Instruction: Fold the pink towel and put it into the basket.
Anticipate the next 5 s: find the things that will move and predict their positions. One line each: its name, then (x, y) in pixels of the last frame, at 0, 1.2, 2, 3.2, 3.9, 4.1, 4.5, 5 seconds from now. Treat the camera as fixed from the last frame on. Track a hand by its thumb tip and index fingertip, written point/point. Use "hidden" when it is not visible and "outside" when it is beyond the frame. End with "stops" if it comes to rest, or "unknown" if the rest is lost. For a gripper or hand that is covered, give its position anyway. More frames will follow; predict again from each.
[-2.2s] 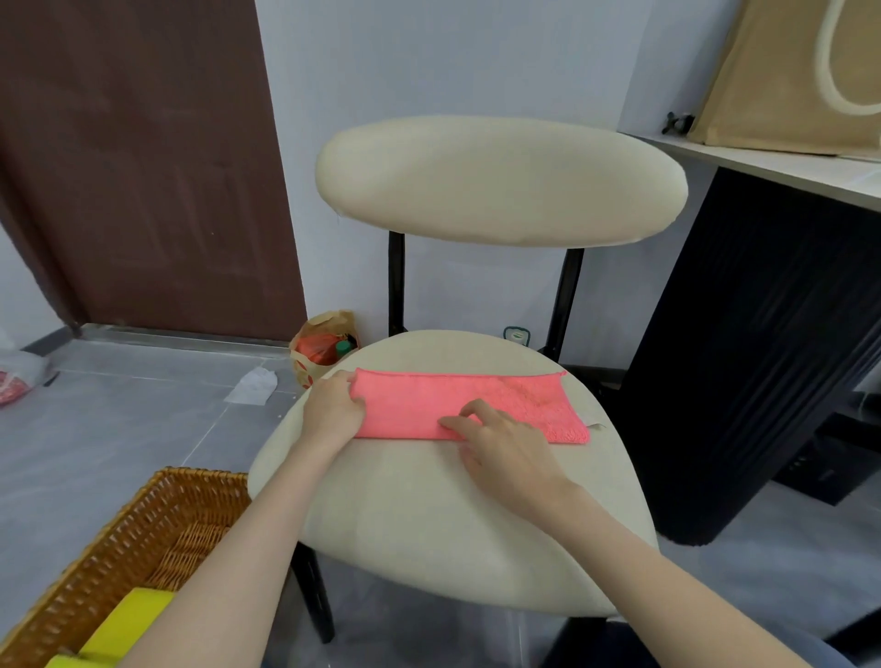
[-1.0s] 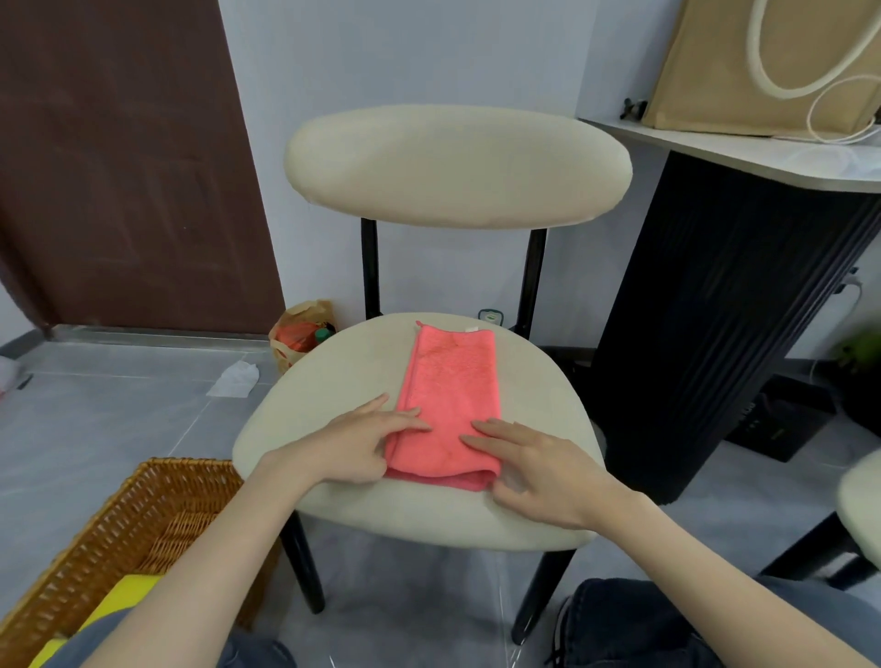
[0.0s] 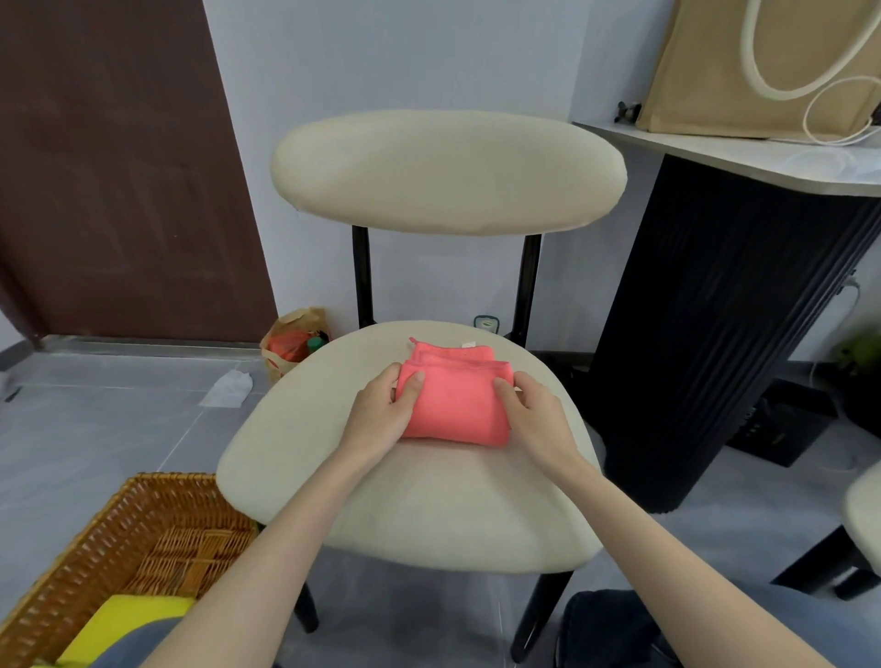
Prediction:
pink towel: (454, 398) (439, 398) (441, 401) (444, 397) (381, 377) (293, 383) (53, 460) (46, 522)
left hand: (419, 371)/(414, 393) (401, 376)/(390, 383) (429, 382)/(418, 362) (402, 383)/(388, 404) (333, 373)/(338, 357) (236, 367)/(241, 366) outside outside
right hand: (499, 379)/(503, 407) (483, 382)/(487, 374) (456, 390)/(457, 365) (480, 385)/(489, 406) (431, 359)/(423, 350) (357, 353)/(349, 341) (137, 408)/(144, 396) (101, 473)/(91, 468)

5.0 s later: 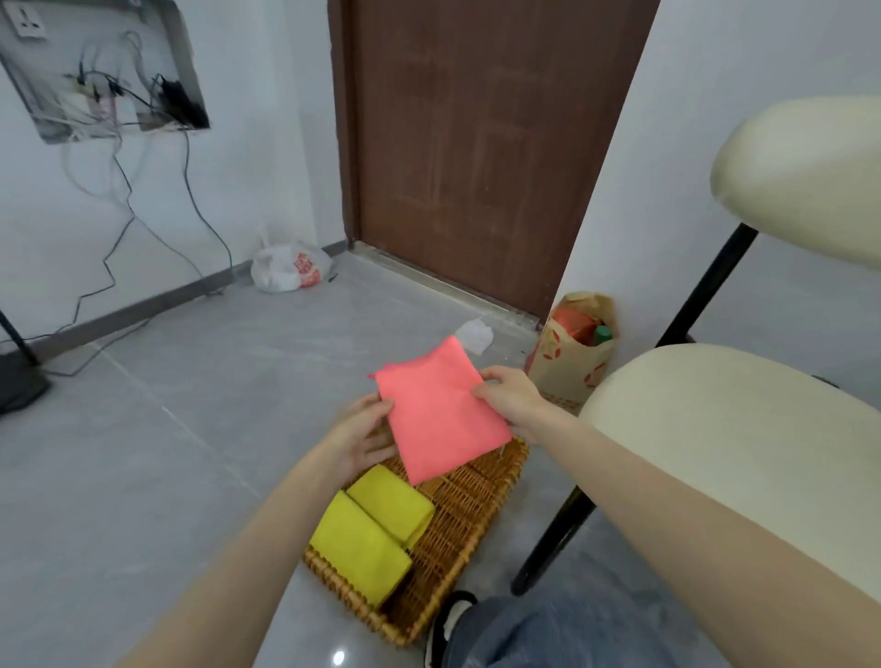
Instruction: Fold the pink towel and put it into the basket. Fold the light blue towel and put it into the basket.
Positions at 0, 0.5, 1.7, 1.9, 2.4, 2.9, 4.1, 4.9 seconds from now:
pink towel: (440, 410) (426, 438) (420, 458) (420, 456) (431, 459) stops
left hand: (396, 401)/(396, 396) (400, 446)/(399, 442) (421, 484)/(404, 455) (419, 482)/(403, 453) (394, 423)/(387, 403) (459, 316)/(449, 285) unknown
right hand: (477, 388)/(464, 379) (453, 418)/(441, 408) (439, 487)/(426, 442) (439, 484)/(429, 441) (430, 397)/(424, 382) (546, 307)/(532, 284) unknown

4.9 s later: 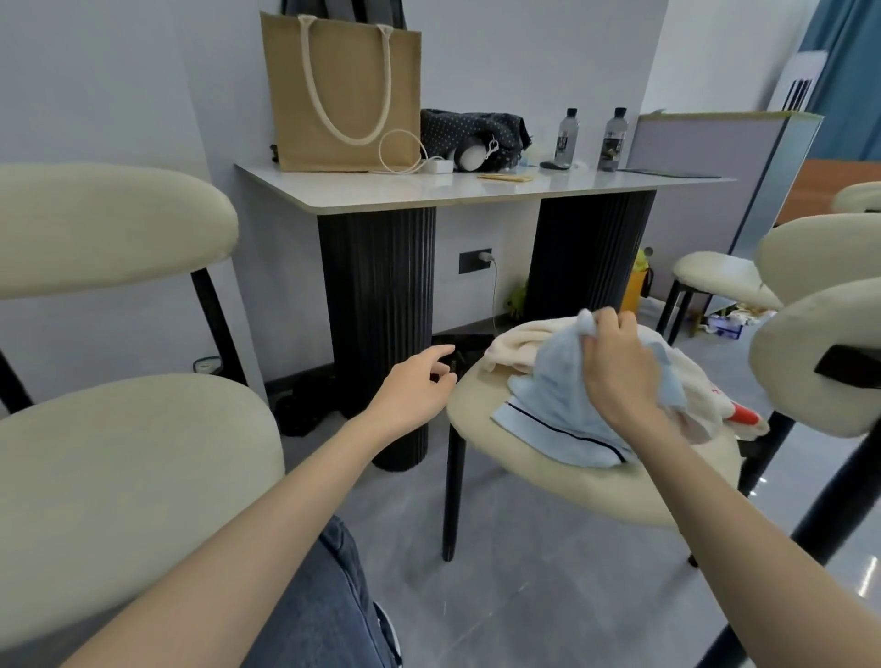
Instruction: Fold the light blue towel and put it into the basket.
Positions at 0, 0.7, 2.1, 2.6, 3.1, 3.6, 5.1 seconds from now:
light blue striped towel: (578, 397) (418, 276) (17, 576) (55, 570) (38, 565) (74, 549) (34, 574)
left hand: (457, 372)/(455, 340) (429, 287)/(406, 255) outside outside outside outside outside
right hand: (605, 335)/(604, 331) (389, 59)/(391, 47) outside/(17, 389) (72, 491)/(112, 459) (107, 469)/(122, 465) (174, 439)/(178, 440) (165, 466)/(159, 439)

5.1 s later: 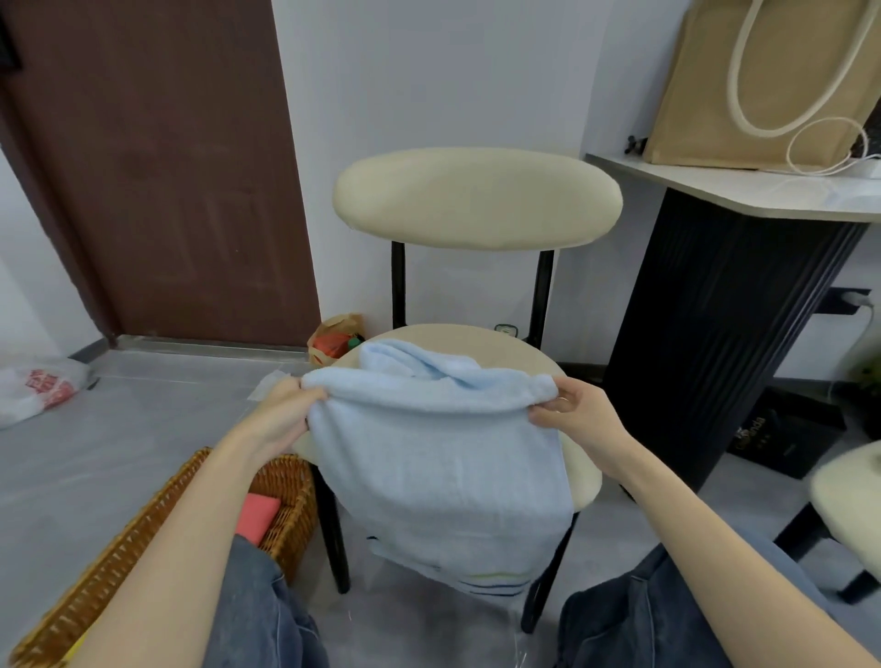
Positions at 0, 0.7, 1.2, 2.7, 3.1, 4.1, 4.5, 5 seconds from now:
light blue striped towel: (440, 455) (441, 399) (442, 379) (449, 403) (446, 405) (450, 395) stops
left hand: (329, 396)/(342, 392) (285, 259)/(281, 262) (258, 182)/(252, 199) (372, 307)/(369, 311) (370, 343)/(371, 329) (374, 445)/(413, 421) (396, 479)/(403, 430) (377, 465)/(369, 457)
right hand: (529, 416)/(526, 391) (579, 282)/(595, 257) (655, 204)/(644, 224) (522, 320)/(517, 324) (498, 349)/(491, 333) (542, 468)/(504, 427) (557, 449)/(531, 422) (548, 436)/(524, 388)

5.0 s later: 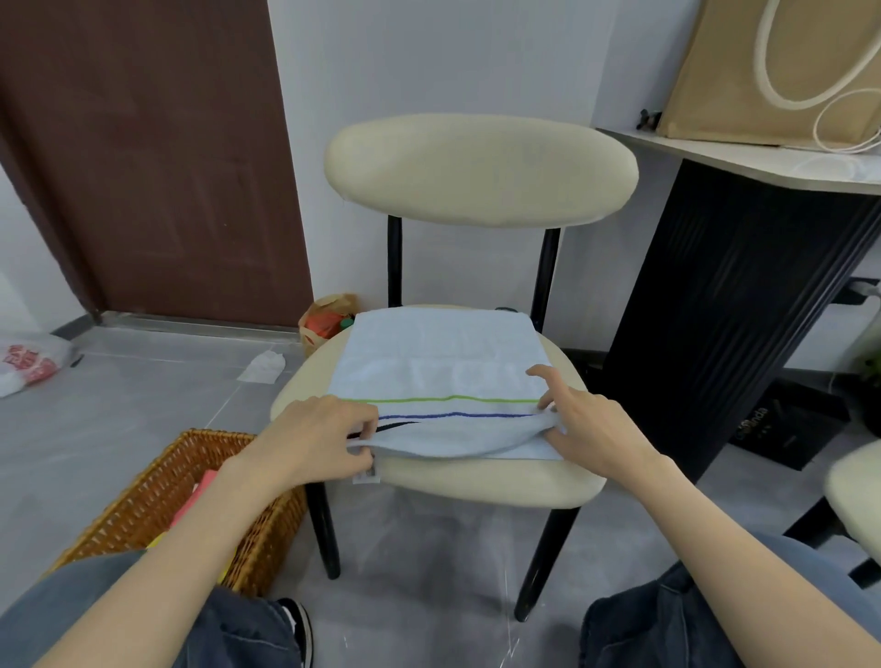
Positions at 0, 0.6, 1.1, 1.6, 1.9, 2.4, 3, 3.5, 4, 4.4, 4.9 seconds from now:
left hand: (368, 453)/(360, 444) (335, 370)/(361, 357) (337, 320)/(348, 311) (323, 399)/(337, 386) (301, 445)/(330, 425) (289, 468)/(328, 435) (286, 465)/(329, 430) (325, 437)/(350, 406) (346, 344)/(352, 347) (361, 325)/(352, 343) (364, 313)/(361, 315)
right hand: (553, 424)/(528, 373) (574, 392)/(552, 372) (544, 338)/(522, 312) (549, 390)/(515, 380) (567, 429)/(522, 413) (574, 428)/(531, 402) (581, 436)/(539, 387) (586, 450)/(544, 391) (564, 385)/(533, 355) (535, 343)/(536, 337) (527, 324)/(530, 333)

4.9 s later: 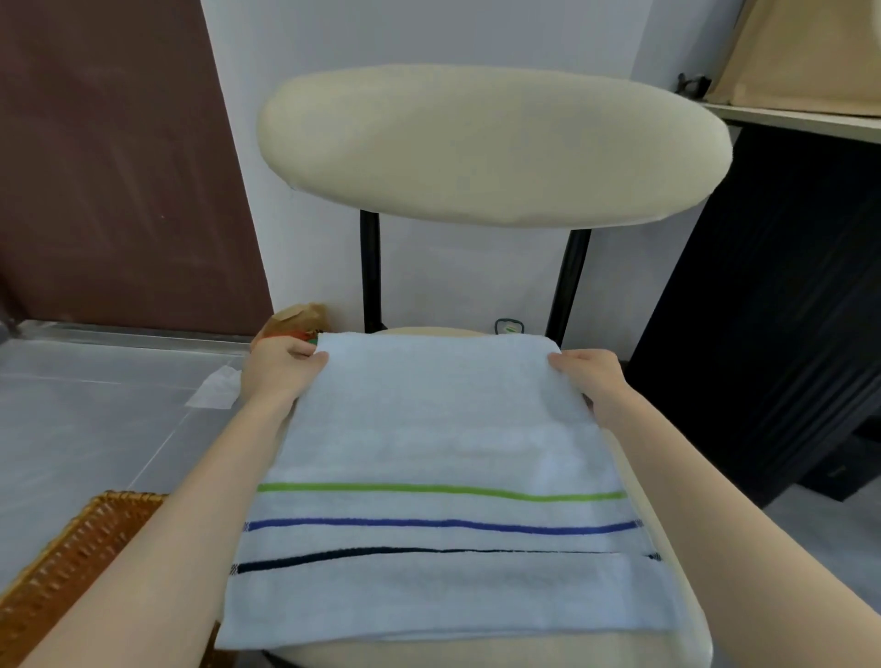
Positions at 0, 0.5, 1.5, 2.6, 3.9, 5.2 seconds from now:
light blue striped towel: (443, 461) (445, 459) (449, 440) stops
left hand: (326, 351)/(322, 353) (323, 321)/(323, 320) (422, 370)/(422, 344) (466, 489)/(456, 434) (402, 351)/(392, 318) (406, 457)/(401, 419)
right hand: (553, 363)/(554, 372) (559, 336)/(559, 334) (546, 388)/(579, 401) (521, 487)/(517, 435) (470, 361)/(467, 334) (480, 498)/(459, 482)

